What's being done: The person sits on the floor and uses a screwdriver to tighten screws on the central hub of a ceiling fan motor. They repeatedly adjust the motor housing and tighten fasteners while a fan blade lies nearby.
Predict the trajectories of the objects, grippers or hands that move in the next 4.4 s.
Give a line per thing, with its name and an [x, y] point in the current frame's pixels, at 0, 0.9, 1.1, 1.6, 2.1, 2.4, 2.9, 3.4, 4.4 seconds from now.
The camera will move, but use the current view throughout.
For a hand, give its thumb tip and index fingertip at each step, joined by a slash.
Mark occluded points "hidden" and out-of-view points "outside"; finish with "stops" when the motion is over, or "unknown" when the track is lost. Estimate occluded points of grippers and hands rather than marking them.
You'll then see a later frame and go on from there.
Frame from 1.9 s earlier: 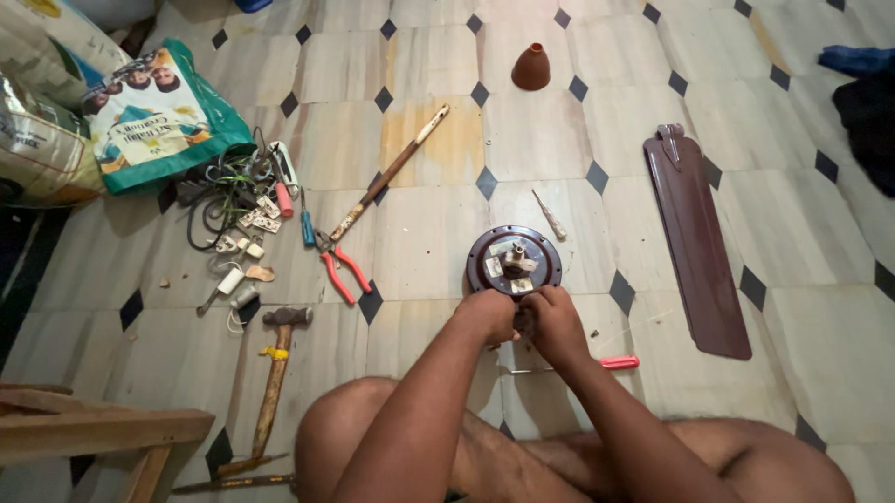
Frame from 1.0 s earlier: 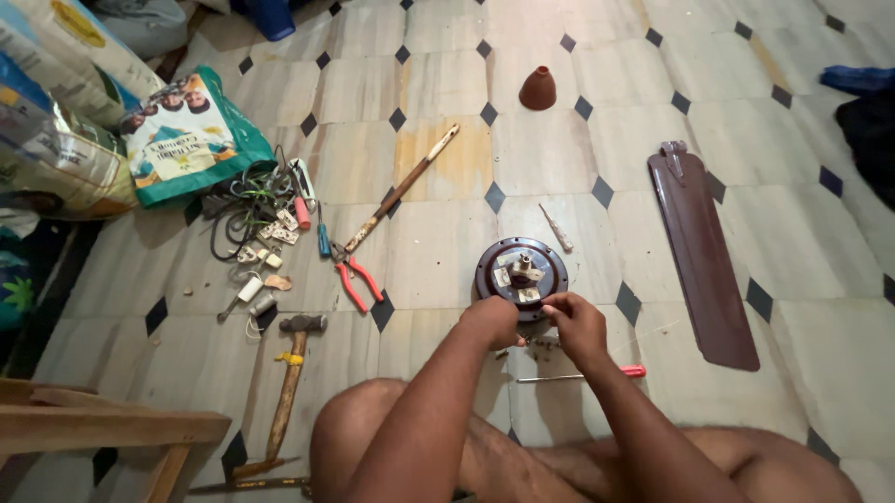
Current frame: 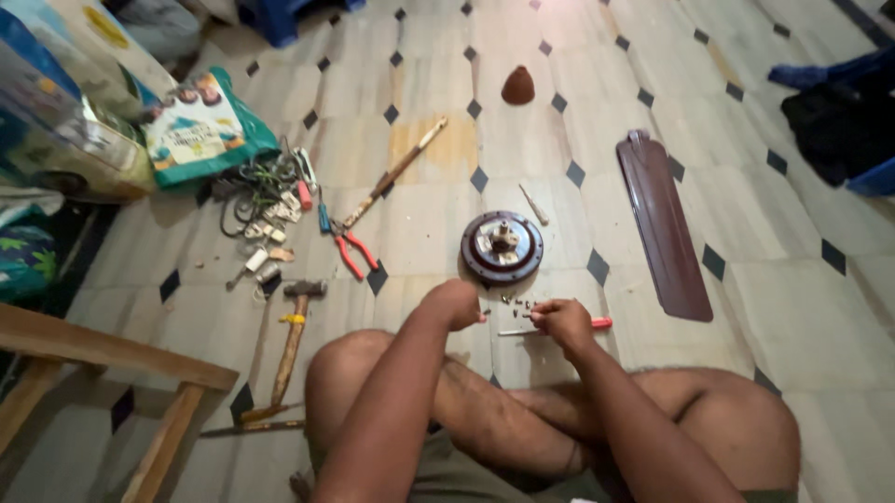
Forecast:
left hand: [484, 322]/[468, 316] [484, 308]/[473, 308] [486, 301]/[477, 303] [468, 286]/[472, 282] [459, 275]/[453, 276] [493, 284]/[469, 267] [487, 278]/[455, 237] [481, 284]/[459, 246] [482, 316]/[472, 298]
right hand: [533, 314]/[532, 312] [534, 292]/[535, 287] [547, 290]/[548, 285] [577, 272]/[576, 269] [561, 274]/[557, 271] [534, 276]/[540, 255] [538, 278]/[541, 260] [535, 278]/[526, 249] [581, 319]/[586, 312]

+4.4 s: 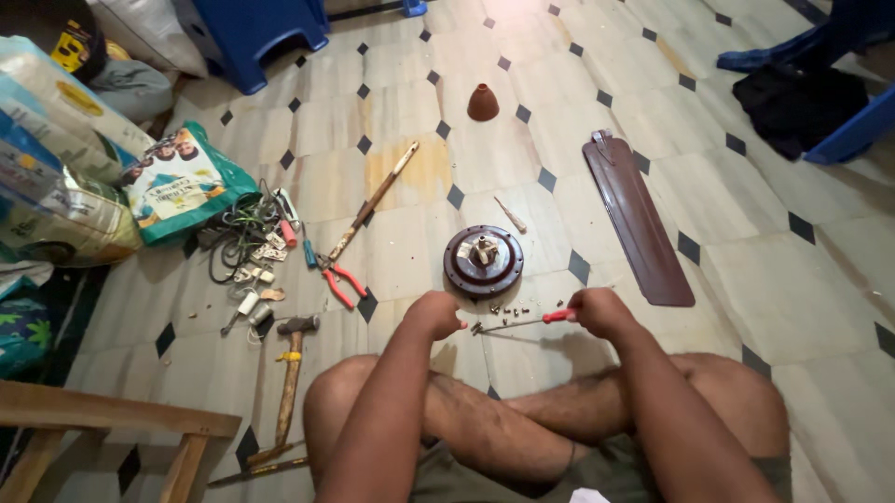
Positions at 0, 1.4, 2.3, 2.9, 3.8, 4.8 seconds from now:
red-handled screwdriver: [534, 321] [508, 263] [500, 258] stops
left hand: [467, 326]/[456, 310] [472, 295]/[444, 252] stops
right hand: [562, 317]/[567, 310] [516, 258]/[523, 255] [514, 263]/[507, 246] [510, 254]/[510, 235] [505, 255]/[497, 238] [493, 264]/[495, 241]

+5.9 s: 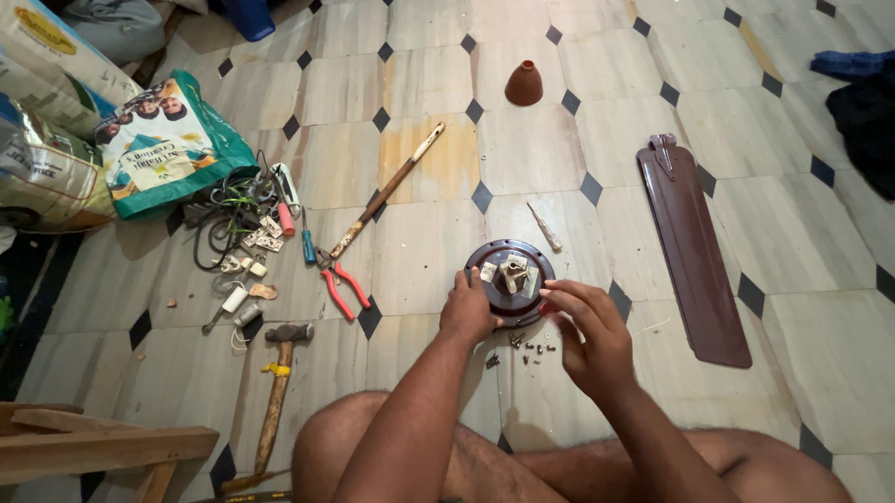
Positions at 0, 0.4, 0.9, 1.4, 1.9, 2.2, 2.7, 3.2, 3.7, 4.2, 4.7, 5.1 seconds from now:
red-handled screwdriver: [545, 312] [548, 314] [546, 313] [546, 317] [553, 311] [551, 307] [553, 308] [549, 311] [535, 310] [535, 307] [525, 317] [532, 310]
left hand: [502, 325]/[471, 267] [502, 327]/[471, 267] [504, 326]/[471, 267] [503, 326]/[471, 267] [502, 326]/[473, 268] [502, 326]/[473, 269] [502, 326]/[473, 268] [501, 325]/[473, 267] [484, 316]/[482, 293] [489, 338]/[482, 313] [476, 332]/[481, 310] [488, 324]/[480, 294]
right hand: [554, 314]/[548, 295] [554, 318]/[549, 292] [554, 318]/[549, 296] [542, 318]/[546, 293] [557, 306]/[561, 285] [553, 318]/[554, 294] [555, 312]/[558, 285] [549, 316]/[548, 290] [561, 314]/[538, 304] [539, 302]/[549, 296] [546, 322]/[533, 315] [531, 309]/[536, 305]

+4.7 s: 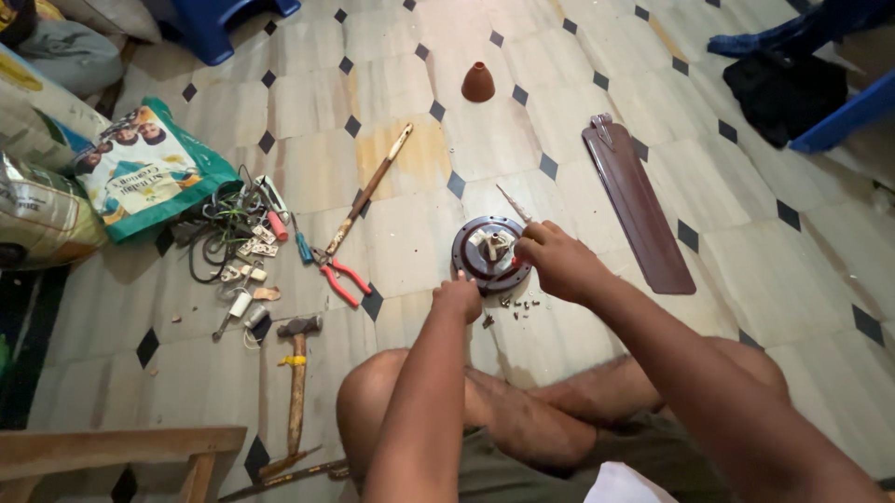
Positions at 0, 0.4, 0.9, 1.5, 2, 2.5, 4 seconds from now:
left hand: [470, 296]/[471, 280] [480, 287]/[468, 264] [484, 291]/[464, 247] stops
right hand: [533, 262]/[522, 258] [520, 255]/[523, 251] [523, 262]/[540, 259] [530, 257]/[522, 248] [526, 260]/[515, 248] [514, 265]/[523, 244] [526, 255]/[537, 241]

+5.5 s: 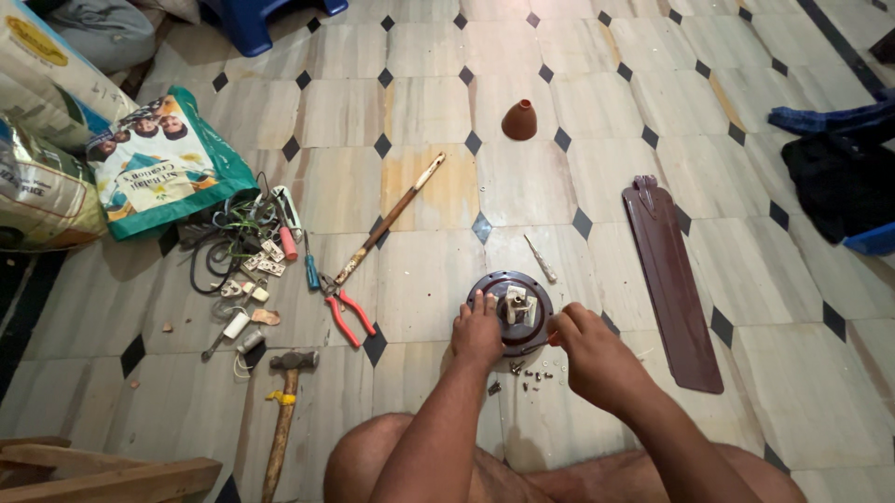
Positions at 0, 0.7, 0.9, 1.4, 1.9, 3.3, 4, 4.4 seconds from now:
right hand: [569, 346]/[550, 332] [560, 339]/[569, 338] [563, 345]/[549, 334] [548, 350]/[552, 340] [558, 337]/[571, 335] [552, 344]/[553, 331] [554, 339]/[564, 324] [555, 333]/[562, 334]

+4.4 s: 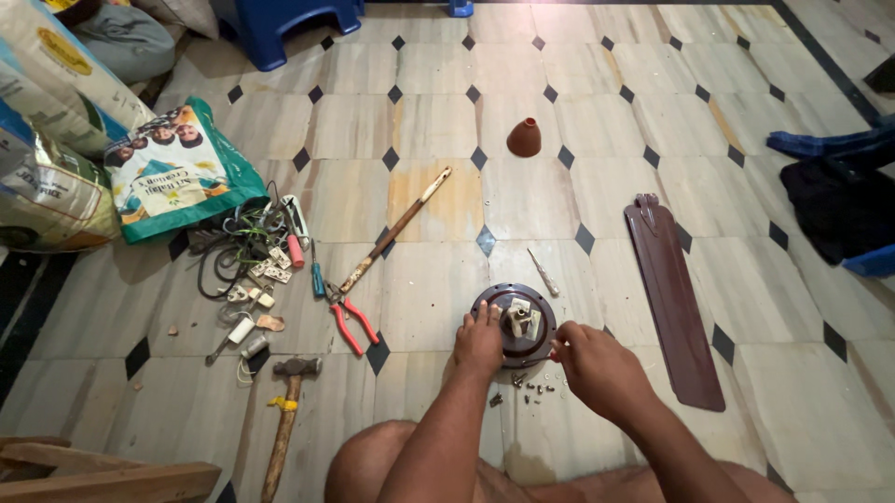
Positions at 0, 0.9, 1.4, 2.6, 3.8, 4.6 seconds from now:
right hand: [559, 345]/[566, 347] [569, 348]/[573, 336] [552, 349]/[553, 337] [546, 344]/[554, 330] [556, 347]/[560, 337] [553, 339]/[568, 341]

